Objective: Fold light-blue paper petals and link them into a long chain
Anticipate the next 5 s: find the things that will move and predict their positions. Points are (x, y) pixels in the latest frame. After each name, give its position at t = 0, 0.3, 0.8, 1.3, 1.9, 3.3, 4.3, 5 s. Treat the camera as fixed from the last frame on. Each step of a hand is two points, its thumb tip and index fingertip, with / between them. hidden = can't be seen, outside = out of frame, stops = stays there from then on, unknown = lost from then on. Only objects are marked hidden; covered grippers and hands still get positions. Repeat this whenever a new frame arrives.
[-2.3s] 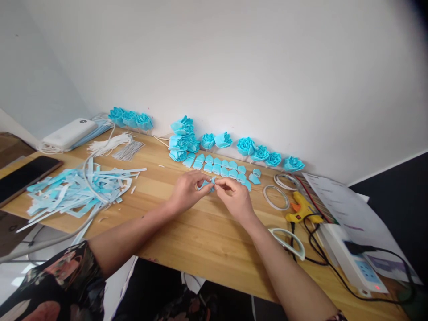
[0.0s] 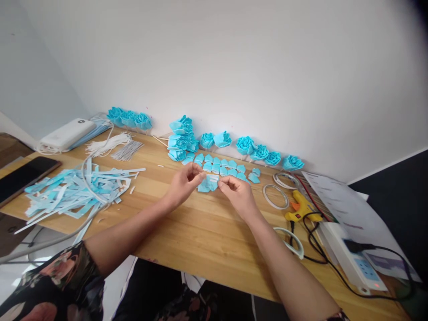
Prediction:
left hand: (205, 174)/(202, 175) (208, 182)/(209, 183) (209, 185)/(208, 183) (208, 185)/(209, 186) (209, 184)/(208, 189) (211, 182)/(207, 186) (211, 184)/(210, 188) (206, 175)/(203, 181)
right hand: (219, 183)/(218, 188) (217, 185)/(215, 189) (216, 186)/(213, 190) (215, 187)/(212, 190) (215, 188)/(212, 191) (217, 185)/(219, 192) (218, 186)/(213, 187) (193, 163)/(190, 165)

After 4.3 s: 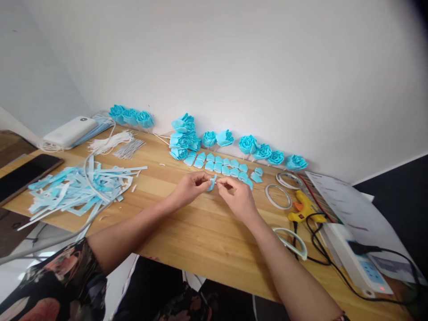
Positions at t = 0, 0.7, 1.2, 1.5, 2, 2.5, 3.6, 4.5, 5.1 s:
light-blue paper petal: (213, 183) (206, 184) (214, 186) (219, 187) (220, 190) (219, 195) (218, 192) stops
left hand: (213, 183)/(212, 187) (208, 174)/(205, 180) unknown
right hand: (220, 185)/(215, 186) (196, 162)/(193, 164) (187, 153)/(175, 136) (230, 173)/(224, 172) (227, 185)/(224, 188) (225, 189)/(222, 194) stops

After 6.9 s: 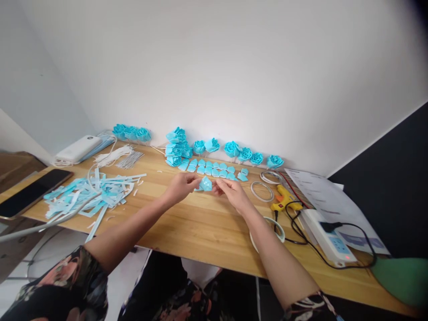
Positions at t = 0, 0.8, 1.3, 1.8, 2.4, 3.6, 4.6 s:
light-blue paper petal: (207, 184) (214, 172) (214, 173) (210, 178) (215, 175) (207, 178) (208, 179)
light-blue paper petal: (199, 188) (199, 188) (205, 187) (210, 190) (212, 185) (206, 186) (208, 187)
left hand: (201, 180)/(200, 188) (195, 181)/(193, 183) (201, 183)/(200, 184) (208, 183)/(204, 183) (207, 179)/(207, 188) (202, 176)/(200, 184) (206, 178)/(204, 185)
right hand: (216, 180)/(210, 184) (219, 178)/(218, 181) (219, 178)/(218, 180) (215, 181)/(215, 185) (220, 179)/(218, 181) (215, 184)/(215, 191) (217, 186)/(217, 191)

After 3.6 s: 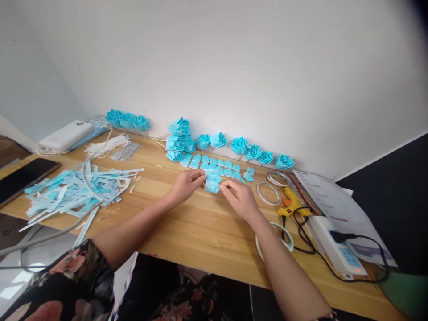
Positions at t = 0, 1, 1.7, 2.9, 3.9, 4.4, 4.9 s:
light-blue paper petal: (212, 187) (214, 188) (214, 189) (217, 194) (217, 190) (219, 192) (219, 194)
left hand: (208, 177)/(205, 184) (213, 179)/(209, 186) (215, 184)/(212, 186) (217, 187)/(211, 190) (214, 183)/(208, 189) (216, 186)/(210, 190) (217, 188)/(210, 192)

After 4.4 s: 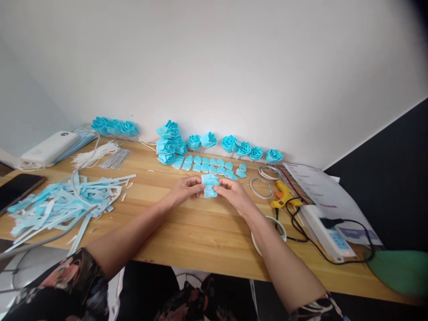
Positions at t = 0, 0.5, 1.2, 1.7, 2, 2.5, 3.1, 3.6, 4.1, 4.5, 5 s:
light-blue paper petal: (210, 181) (210, 184) (210, 184) (210, 186) (209, 187) (208, 186) (207, 182) (210, 181) (203, 175) (206, 175) (203, 180)
right hand: (213, 187)/(216, 193) (211, 189)/(212, 192) (215, 184)/(214, 188) (214, 185)/(217, 191) (213, 186)/(216, 191) (212, 186)/(213, 191) (213, 184)/(214, 193) (214, 186)/(219, 193) (215, 183)/(212, 191) (213, 186)/(217, 193) (239, 169)/(232, 167)

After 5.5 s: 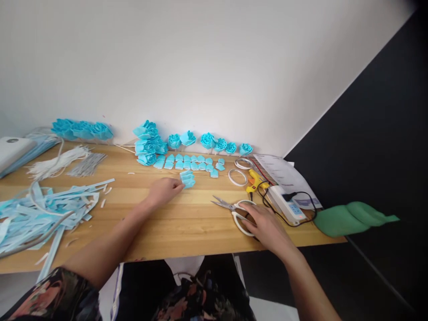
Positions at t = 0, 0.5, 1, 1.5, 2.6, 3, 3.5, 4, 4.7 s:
light-blue paper petal: (187, 177) (186, 176) (190, 178) (186, 180) (203, 168) (185, 174) (188, 185) (189, 180) (192, 184)
white-handled scissors: (235, 210) (243, 184) stops
left hand: (183, 185)/(177, 193) (183, 185)/(176, 191) (187, 188)/(179, 194) (182, 180)/(175, 188) (188, 177)/(186, 187) (184, 172)/(182, 179) (189, 182)/(184, 189) (190, 182)/(185, 189) (189, 192)/(183, 197)
right hand: (246, 219)/(237, 206) (243, 186)/(247, 184) (196, 185)/(194, 176) (193, 184)/(189, 176) (209, 170)/(210, 175) (186, 180)/(185, 182) (191, 184)/(187, 176) (191, 180)/(188, 174) (187, 187)/(184, 180)

